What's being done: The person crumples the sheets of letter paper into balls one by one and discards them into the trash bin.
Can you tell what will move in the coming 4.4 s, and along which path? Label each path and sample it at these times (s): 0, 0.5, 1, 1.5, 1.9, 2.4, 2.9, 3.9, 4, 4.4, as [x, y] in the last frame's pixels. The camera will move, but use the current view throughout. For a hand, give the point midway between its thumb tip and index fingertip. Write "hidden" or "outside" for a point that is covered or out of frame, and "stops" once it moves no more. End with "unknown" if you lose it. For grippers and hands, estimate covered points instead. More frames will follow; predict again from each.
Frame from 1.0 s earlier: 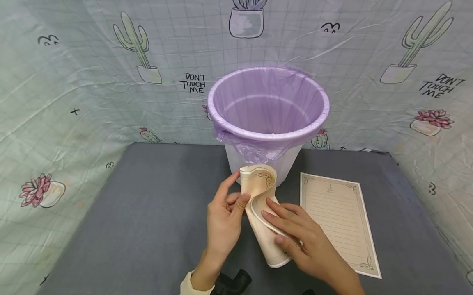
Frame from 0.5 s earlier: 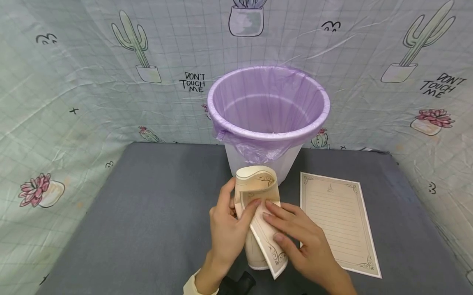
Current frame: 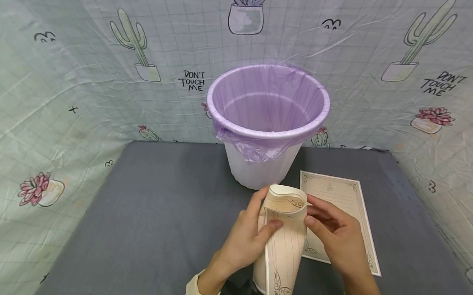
cream lined letter paper: [283, 241] [295, 240] [288, 245] [280, 246] [286, 248] [285, 240] [281, 249] [283, 243] [289, 234] [289, 225]
left hand: [278, 205] [281, 205] [280, 211] [266, 214] [271, 214] [278, 211] [274, 212] [281, 211] [283, 210] [278, 207]
right hand: [304, 207] [315, 204] [313, 212] [312, 209] [306, 212] [307, 208] [289, 213] [292, 215] [301, 211] [308, 208]

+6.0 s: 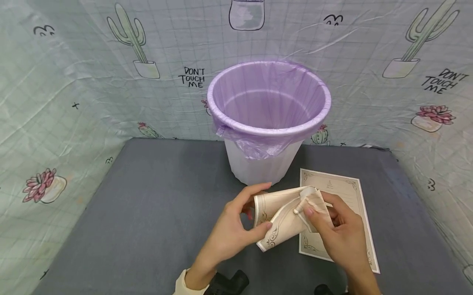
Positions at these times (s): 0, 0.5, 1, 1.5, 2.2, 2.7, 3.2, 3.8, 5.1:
cream lined letter paper: [288, 216] [284, 214] [299, 214] [285, 220] [275, 223] [286, 226] [285, 230] [274, 232] [272, 233]
left hand: [270, 206] [265, 199] [281, 216] [279, 210] [273, 203] [284, 210] [286, 214] [279, 208] [277, 214]
right hand: [309, 204] [307, 201] [318, 200] [304, 207] [291, 204] [297, 207] [293, 210] [286, 215] [279, 218]

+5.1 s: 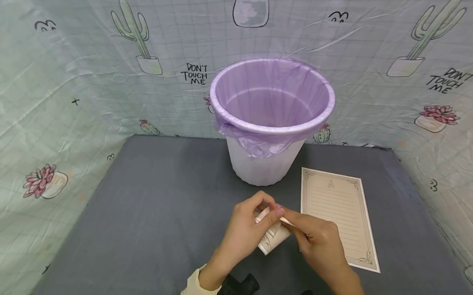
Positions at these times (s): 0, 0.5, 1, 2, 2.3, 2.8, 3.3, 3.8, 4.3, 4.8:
cream lined letter paper: [274, 232] [284, 213] [296, 211] [280, 215] [280, 208] [284, 212] [289, 214] [285, 219] [290, 232] [287, 224]
left hand: [279, 213] [274, 206] [288, 212] [278, 204] [276, 201] [281, 208] [280, 211] [283, 213] [287, 219] [284, 224]
right hand: [281, 217] [293, 207] [300, 205] [285, 209] [296, 207] [295, 213] [298, 214] [292, 217] [293, 219] [288, 220]

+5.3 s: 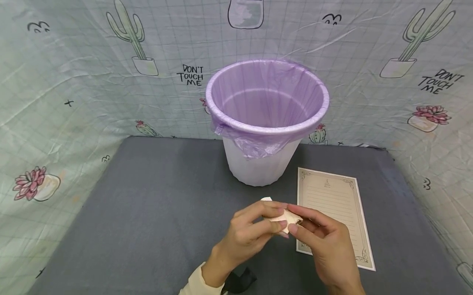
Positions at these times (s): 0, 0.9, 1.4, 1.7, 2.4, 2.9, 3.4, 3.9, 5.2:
cream lined letter paper: [287, 219] [284, 217] [282, 215] [282, 223] [289, 214] [294, 219] [300, 218] [292, 216] [285, 240]
left hand: [286, 230] [285, 219] [284, 218] [283, 220] [282, 211] [288, 218] [298, 224] [294, 221] [275, 226]
right hand: [289, 219] [291, 218] [289, 215] [287, 217] [295, 205] [299, 222] [297, 216] [294, 216] [286, 235]

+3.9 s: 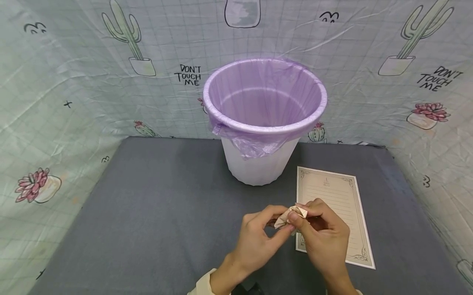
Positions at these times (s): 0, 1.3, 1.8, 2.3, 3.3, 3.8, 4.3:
cream lined letter paper: [290, 216] [283, 240] [283, 246] [278, 244] [294, 222] [290, 223] [288, 225]
left hand: [292, 221] [273, 226] [270, 221] [268, 212] [281, 223] stops
right hand: [292, 216] [284, 235] [287, 242] [276, 247] [285, 225] [283, 226] [279, 225]

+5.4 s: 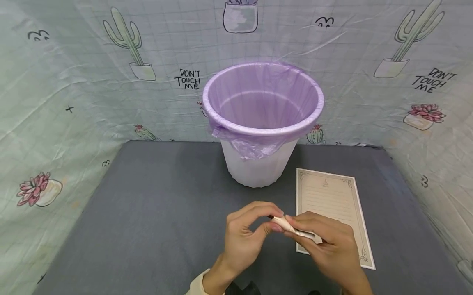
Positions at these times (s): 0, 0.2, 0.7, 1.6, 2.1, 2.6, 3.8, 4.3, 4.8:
cream lined letter paper: [293, 228] [295, 231] [285, 227] [276, 205] [282, 215] [281, 220] [281, 239] [279, 246] [283, 255]
left hand: [283, 225] [283, 228] [280, 219] [271, 210] [279, 214] [278, 219] [274, 236] [268, 227] [273, 224]
right hand: [287, 232] [289, 236] [292, 231] [278, 211] [284, 219] [283, 223] [286, 246] [276, 249] [274, 258]

